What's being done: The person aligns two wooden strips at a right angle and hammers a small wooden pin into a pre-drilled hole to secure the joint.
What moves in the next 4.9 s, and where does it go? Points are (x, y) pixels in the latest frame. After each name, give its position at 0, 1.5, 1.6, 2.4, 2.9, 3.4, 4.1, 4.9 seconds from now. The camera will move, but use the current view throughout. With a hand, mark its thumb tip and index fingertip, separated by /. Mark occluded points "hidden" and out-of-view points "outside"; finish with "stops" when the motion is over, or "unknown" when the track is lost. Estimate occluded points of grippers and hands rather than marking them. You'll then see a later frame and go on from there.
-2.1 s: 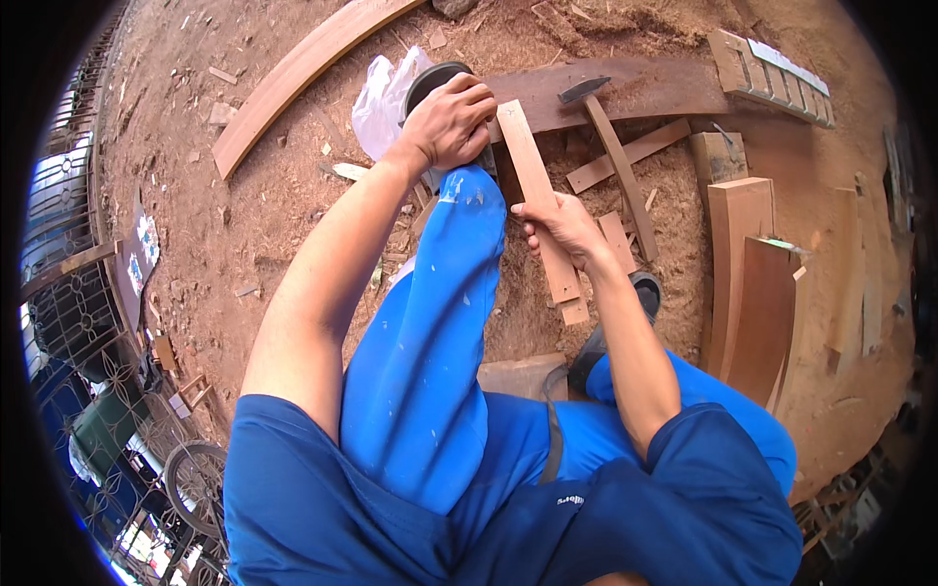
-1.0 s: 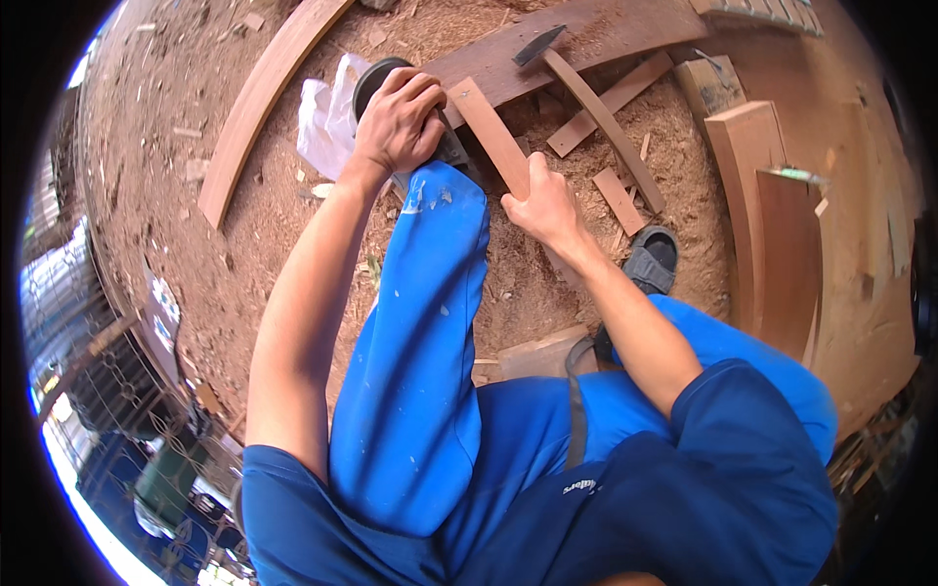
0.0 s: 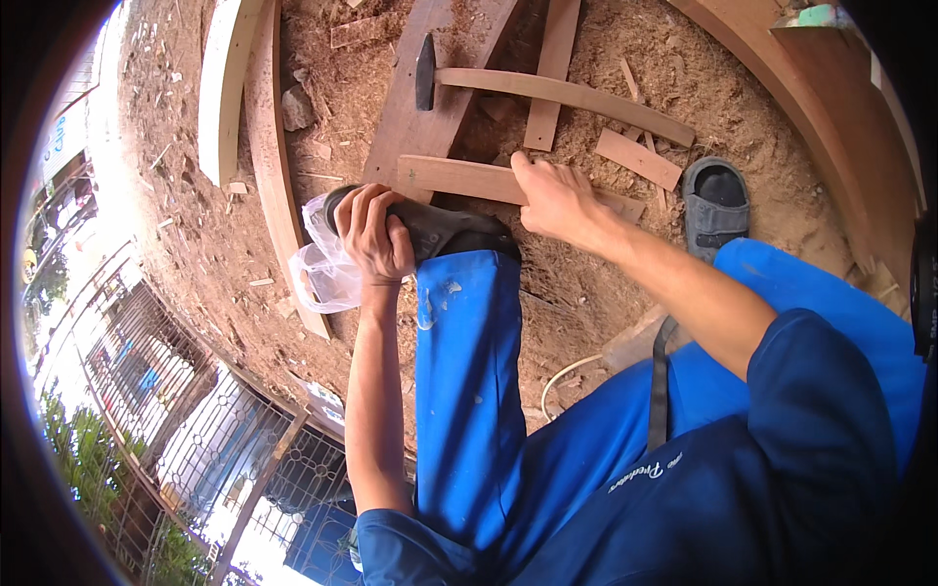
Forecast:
pair of joined wooden strips: (510, 185) (533, 189) (535, 178) (532, 190) (539, 170) (532, 203) (526, 178) (513, 188)
right hand: (536, 199)/(531, 173) (526, 217)/(514, 184) (534, 209)/(520, 178) (539, 225)/(535, 202) (548, 197)/(545, 175) (527, 237)/(533, 202) (534, 215)/(547, 179) (523, 223)/(536, 193)

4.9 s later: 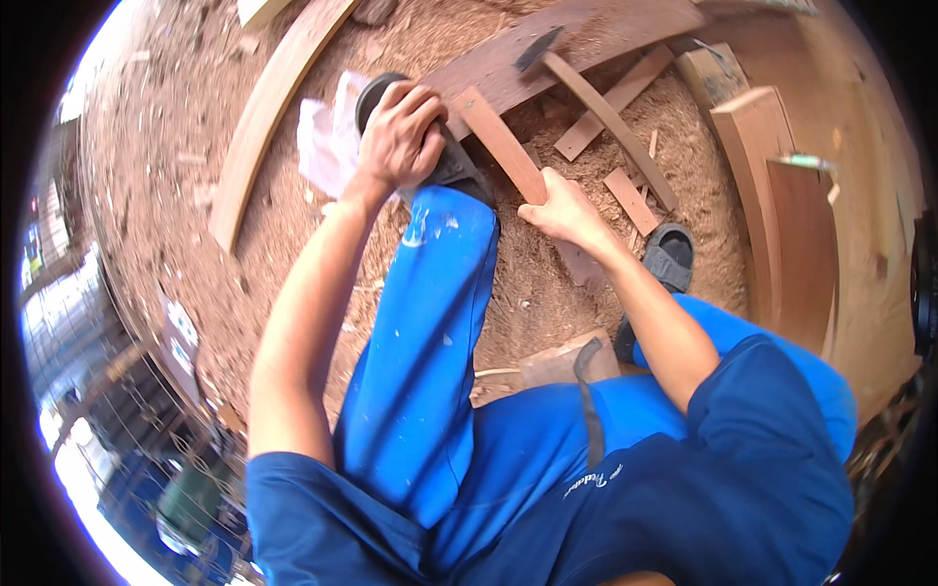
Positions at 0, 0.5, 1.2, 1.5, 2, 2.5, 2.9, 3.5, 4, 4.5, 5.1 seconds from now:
pair of joined wooden strips: (526, 177) (491, 191) (469, 202) (467, 202) (461, 228) (541, 164) (512, 179) (531, 170) (536, 195) (527, 194) (529, 197)
left hand: (435, 128)/(439, 115) (420, 140)/(429, 123) (422, 140)/(421, 126) (416, 137)/(412, 122) (421, 140)/(415, 126) (430, 142)/(433, 125) (428, 137)/(439, 122) (434, 134)/(438, 116) (446, 131)/(446, 112) stops
right hand: (522, 209)/(538, 192) (491, 228)/(503, 203) (457, 200)/(474, 200) (458, 192)/(466, 196) (454, 209)/(462, 202) (544, 168)/(541, 154) (514, 195)/(517, 172) (514, 183)/(522, 185) (514, 167)/(500, 180) (490, 179)/(516, 185) (512, 162)/(515, 180)

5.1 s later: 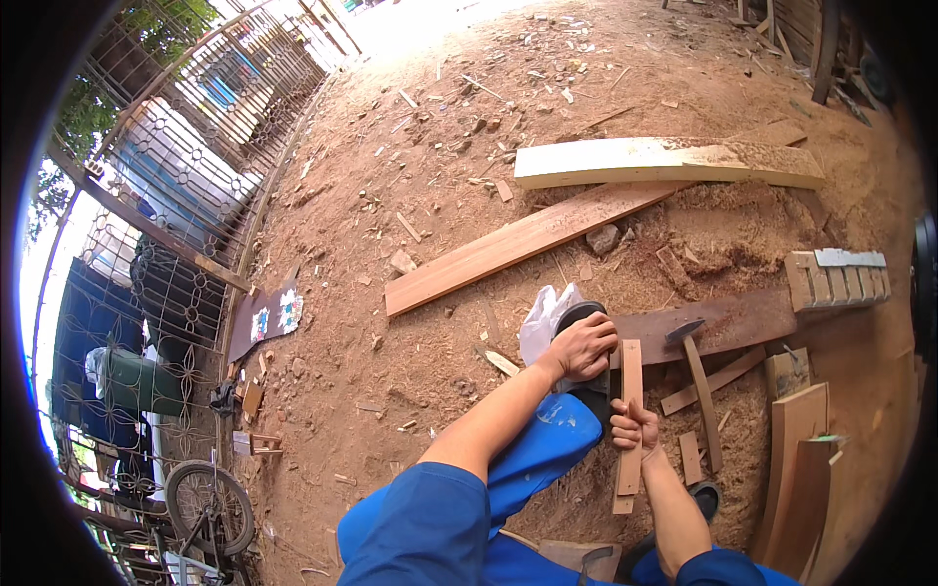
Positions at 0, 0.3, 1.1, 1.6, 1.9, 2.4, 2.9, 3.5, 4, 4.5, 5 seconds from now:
pair of joined wooden strips: (630, 425) (633, 422) (625, 425) (629, 425) (640, 408) (626, 410) (627, 406) (628, 395) (631, 419) (627, 421) (623, 423)
right hand: (632, 398)/(629, 410) (614, 409)/(625, 414) (621, 413)/(621, 409) (621, 417)/(621, 411) (625, 423)/(631, 418) (614, 412)/(630, 403) (618, 413)/(637, 401) (622, 403)/(636, 393) (618, 391)/(615, 394) (609, 398)/(613, 399) (608, 400)/(613, 401)

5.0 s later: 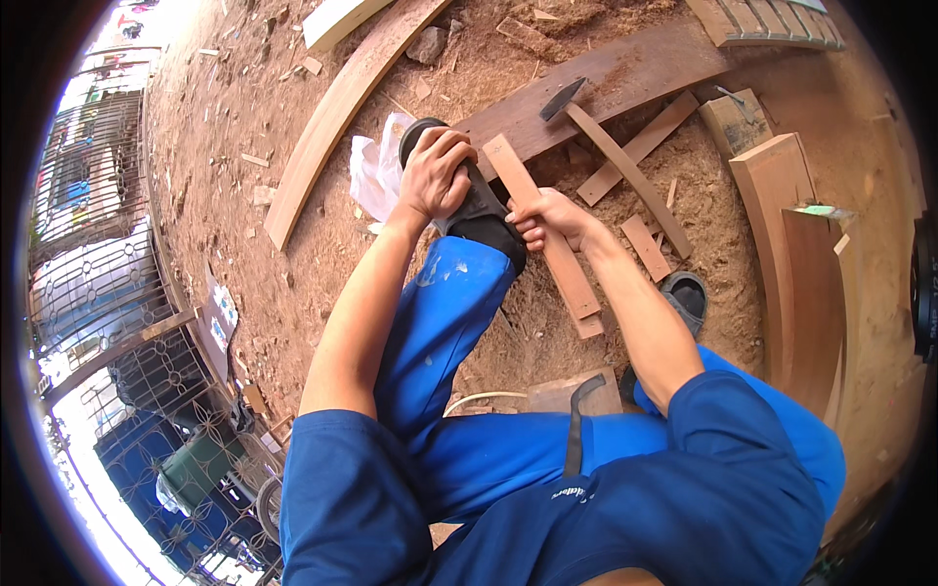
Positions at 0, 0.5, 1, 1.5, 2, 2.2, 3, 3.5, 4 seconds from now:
pair of joined wooden strips: (545, 234) (544, 235) (532, 243) (545, 234) (545, 198) (544, 198) (568, 202) (560, 230) (557, 222)
right hand: (513, 215)/(520, 213) (518, 212)/(522, 207) (499, 211)/(507, 214) (509, 210)/(517, 217) (529, 203)/(551, 195) (528, 202)/(550, 196) (540, 202)/(551, 204) (532, 233)/(550, 226) (553, 237)/(575, 238)

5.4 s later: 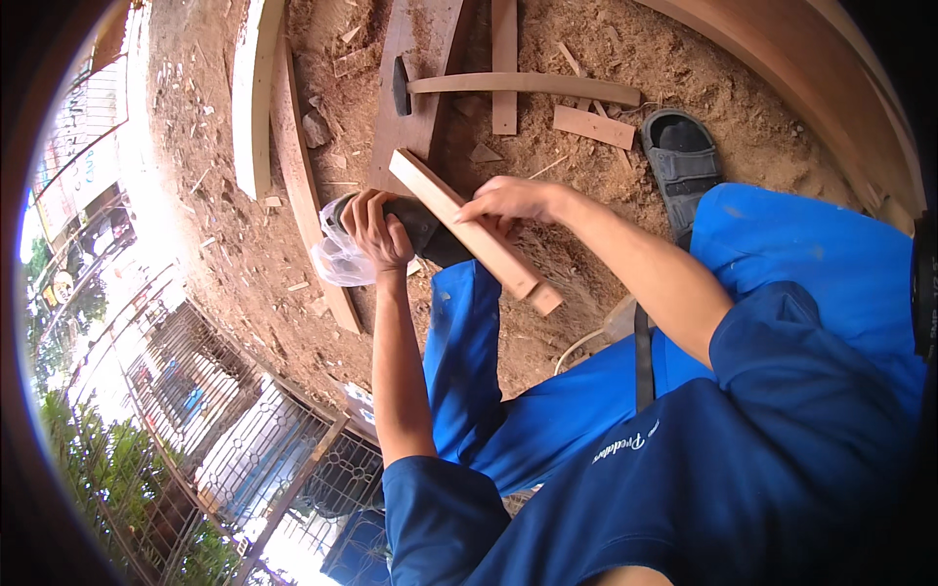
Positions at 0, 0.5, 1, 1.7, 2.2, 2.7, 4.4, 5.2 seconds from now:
pair of joined wooden strips: (472, 230) (487, 218) (479, 229) (466, 238) (460, 246) (421, 257) (310, 147) (342, 162)
right hand: (451, 227)/(474, 236) (460, 175)/(467, 212) (496, 168)/(474, 195) (460, 169)/(443, 193) (450, 179)/(439, 191) (410, 187)/(398, 211) (337, 149)/(336, 141) (358, 135)/(362, 139)

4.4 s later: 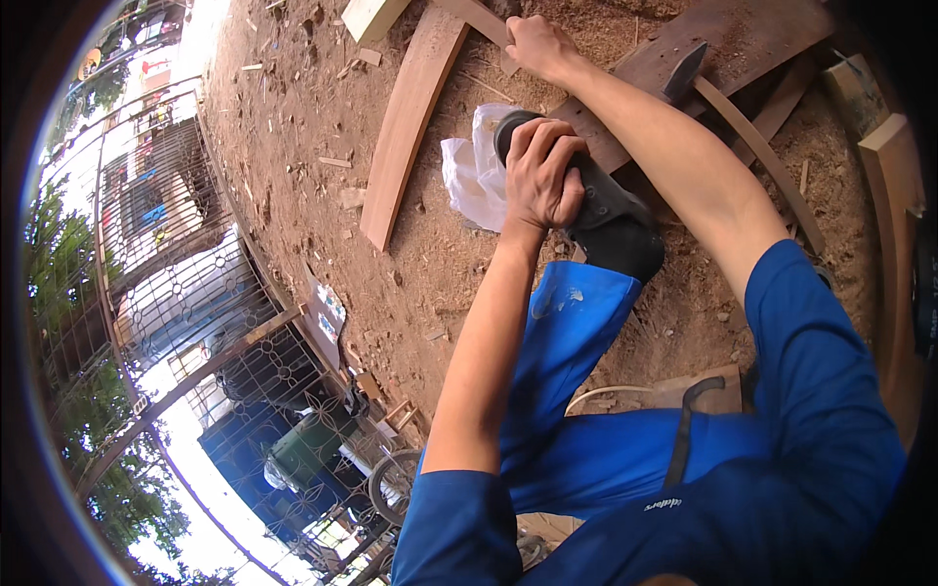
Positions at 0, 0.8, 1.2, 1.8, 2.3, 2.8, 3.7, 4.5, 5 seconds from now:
pair of joined wooden strips: (484, 21) (612, 83) (825, 238) (747, 312) (750, 278) (757, 252) (782, 266) (730, 359) (688, 370)
wooden-handled hammer: (755, 142) (755, 142) (755, 142) (755, 142) (755, 142) (755, 142) (755, 142) (755, 142) (737, 109)
left hand: (584, 179)/(584, 146) (578, 171)/(578, 147) (752, 249)/(697, 149) (763, 293)/(730, 226) (745, 280)/(704, 215) (740, 256)/(708, 192) (738, 280)/(736, 244) (687, 367)/(698, 356) (645, 386)/(653, 373)
right hand: (515, 45)/(516, 37) (665, 81)/(655, 85) (894, 198)/(870, 183) (783, 301)/(747, 218) (783, 257)/(749, 222) (770, 264)/(764, 220) (793, 295)/(775, 245) (760, 162)/(765, 117) (743, 148)/(753, 131)

